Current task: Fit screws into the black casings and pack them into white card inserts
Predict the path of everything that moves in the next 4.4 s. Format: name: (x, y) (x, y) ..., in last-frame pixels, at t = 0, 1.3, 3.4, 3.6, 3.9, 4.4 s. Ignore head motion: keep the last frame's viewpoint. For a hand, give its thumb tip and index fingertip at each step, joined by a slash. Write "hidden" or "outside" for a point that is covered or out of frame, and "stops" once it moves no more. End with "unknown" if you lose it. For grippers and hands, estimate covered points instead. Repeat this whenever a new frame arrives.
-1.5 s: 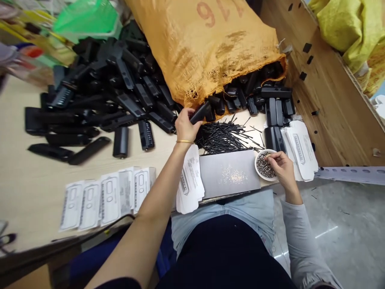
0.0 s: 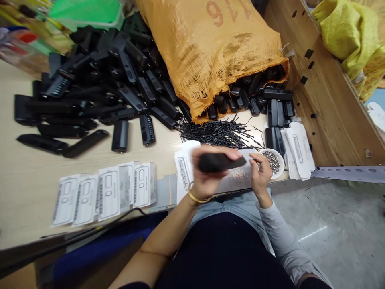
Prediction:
black plastic casing: (220, 162) (189, 168) (189, 168) (189, 168) (205, 156) (220, 158)
white printed card box: (184, 171) (185, 181) (212, 194) (213, 201) (190, 172) (225, 157)
left hand: (234, 162)/(229, 153) (193, 173)/(180, 158) unknown
right hand: (252, 161)/(250, 157) (248, 123)/(246, 120) (227, 158)/(228, 162) (232, 165)/(234, 166) (216, 163)/(213, 158) (248, 142)/(251, 123)

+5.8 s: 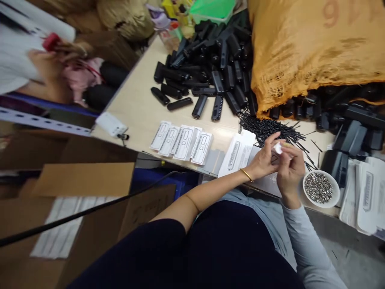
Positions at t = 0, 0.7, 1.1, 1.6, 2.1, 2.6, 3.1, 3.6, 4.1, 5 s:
white printed card box: (277, 151) (276, 151) (201, 144) (203, 147) stops
black plastic casing: hidden hidden hidden hidden (271, 110) (273, 145) (271, 147) (275, 146) (279, 148) (279, 149)
left hand: (291, 165)/(280, 134) (291, 166)/(281, 143) (206, 136)/(197, 126) (281, 113)/(271, 102) (274, 120)/(265, 112) (269, 134)/(275, 136) (268, 138)/(273, 138) (274, 139)/(273, 137) (279, 140)/(279, 139) (278, 141)/(282, 145)
right hand: (284, 155)/(284, 149) (280, 163)/(278, 152) (333, 171)/(324, 168) (316, 179)/(314, 179) (333, 183)/(332, 181) (291, 162)/(290, 159) (291, 165)/(291, 163) (288, 167)/(287, 166) (294, 170)/(291, 170) (305, 169)/(303, 167)

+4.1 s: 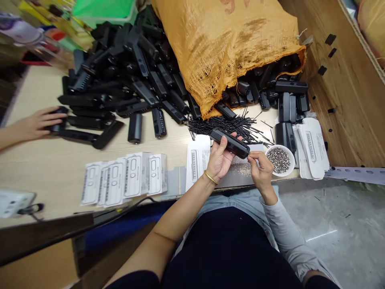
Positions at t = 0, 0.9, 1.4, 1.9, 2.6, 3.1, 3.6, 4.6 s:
black plastic casing: (230, 143) (232, 143) (252, 151) (249, 162) (245, 150) (246, 158) (249, 143) (244, 134)
white printed card box: (194, 164) (194, 164) (194, 164) (194, 164) (194, 164) (194, 164) (193, 164) (224, 166)
left hand: (226, 136)/(228, 135) (228, 136)/(233, 139) (240, 151)/(247, 153) (213, 145)/(215, 140) (239, 162)/(235, 150) (218, 147)/(218, 142) (222, 166)/(215, 151) (226, 151)/(223, 141)
right hand: (250, 157)/(248, 159) (259, 153)/(259, 150) (257, 140)/(259, 140) (244, 155)/(249, 154) (261, 136)/(262, 135) (253, 146)/(251, 148) (241, 133)/(251, 126) (233, 142)/(233, 139)

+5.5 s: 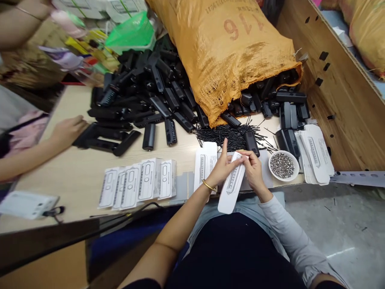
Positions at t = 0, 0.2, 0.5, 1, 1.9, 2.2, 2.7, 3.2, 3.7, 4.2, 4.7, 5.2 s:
black plastic casing: (251, 142) (251, 142) (249, 140) (239, 145) (241, 146) hidden hidden hidden hidden hidden hidden hidden
white printed card box: (232, 181) (240, 172) (220, 152) (231, 155) (242, 146) (237, 149) (235, 150) (154, 177) stops
black plastic casing: (230, 120) (230, 120) (230, 120) (230, 120) (230, 120) (230, 120) (230, 120) (230, 120) (233, 121) (226, 115) (236, 145) (233, 146)
left hand: (241, 157)/(224, 140) (239, 179)/(235, 151) (229, 161)/(218, 152) (235, 162)/(231, 146) (248, 157)/(241, 134) (250, 160)/(238, 139) (246, 158)/(237, 141) (184, 152)/(175, 140) (229, 119)/(236, 116) (232, 120)/(230, 112) (231, 139)/(235, 138) (230, 140)/(233, 138)
right hand: (244, 154)/(241, 153) (250, 151)/(248, 152) (248, 153)/(249, 142) (250, 137)/(247, 132) (250, 146)/(250, 134) (242, 150)/(241, 147) (243, 157)/(239, 150) (277, 159)/(278, 160) (287, 152)/(284, 151) (265, 152)/(267, 150) (256, 153)/(253, 152) (252, 156)/(251, 155)

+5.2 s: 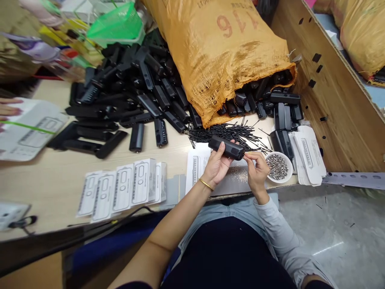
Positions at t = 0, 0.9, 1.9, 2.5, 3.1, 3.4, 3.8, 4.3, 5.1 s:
black plastic casing: (227, 148) (234, 140) (234, 140) (234, 140) (256, 128) (219, 144) (228, 151) hidden hidden
white printed card box: (195, 170) (196, 174) (227, 181) (241, 170) (222, 156) (216, 153) (228, 148) (240, 147) (236, 154)
left hand: (223, 142)/(226, 140) (205, 177)/(186, 156) (236, 158)/(222, 144) (237, 179)/(234, 154) (227, 166)/(220, 147) (227, 159)/(217, 138) (235, 156)/(226, 133) (242, 156)/(235, 132) (249, 162)/(238, 141)
right hand: (246, 158)/(245, 158) (208, 160)/(208, 151) (239, 149)/(239, 146) (252, 153)/(250, 153) (254, 133)/(258, 119) (245, 136)/(244, 134) (248, 144)/(247, 143) (258, 138)/(265, 121) (245, 147)/(243, 144)

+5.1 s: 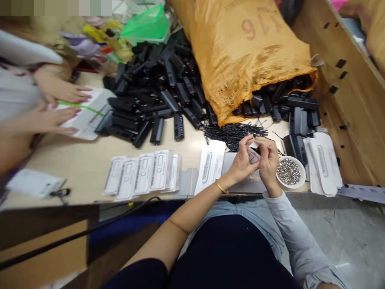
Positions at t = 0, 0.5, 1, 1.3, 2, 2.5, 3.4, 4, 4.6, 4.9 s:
white printed card box: (253, 153) (248, 153) (245, 156) (252, 160) (169, 169) (159, 172) (155, 169) stops
black plastic casing: hidden hidden hidden hidden hidden hidden (240, 114) (253, 143) (248, 152) (246, 152)
left hand: (263, 163)/(254, 141) (263, 162)/(249, 133) (262, 163)/(248, 136) (258, 161)/(250, 145) (182, 161)/(163, 153) (169, 156)/(155, 144) (242, 119)/(241, 112) (248, 150)/(245, 139) (237, 142)/(243, 143) (239, 142)/(241, 143)
right hand: (261, 148)/(258, 144) (252, 158)/(250, 150) (249, 163)/(247, 153) (256, 163)/(252, 153) (284, 161)/(282, 155) (294, 166)/(293, 162) (293, 160)/(291, 160) (270, 157)/(271, 157) (269, 162)/(268, 162) (268, 162)/(266, 163)

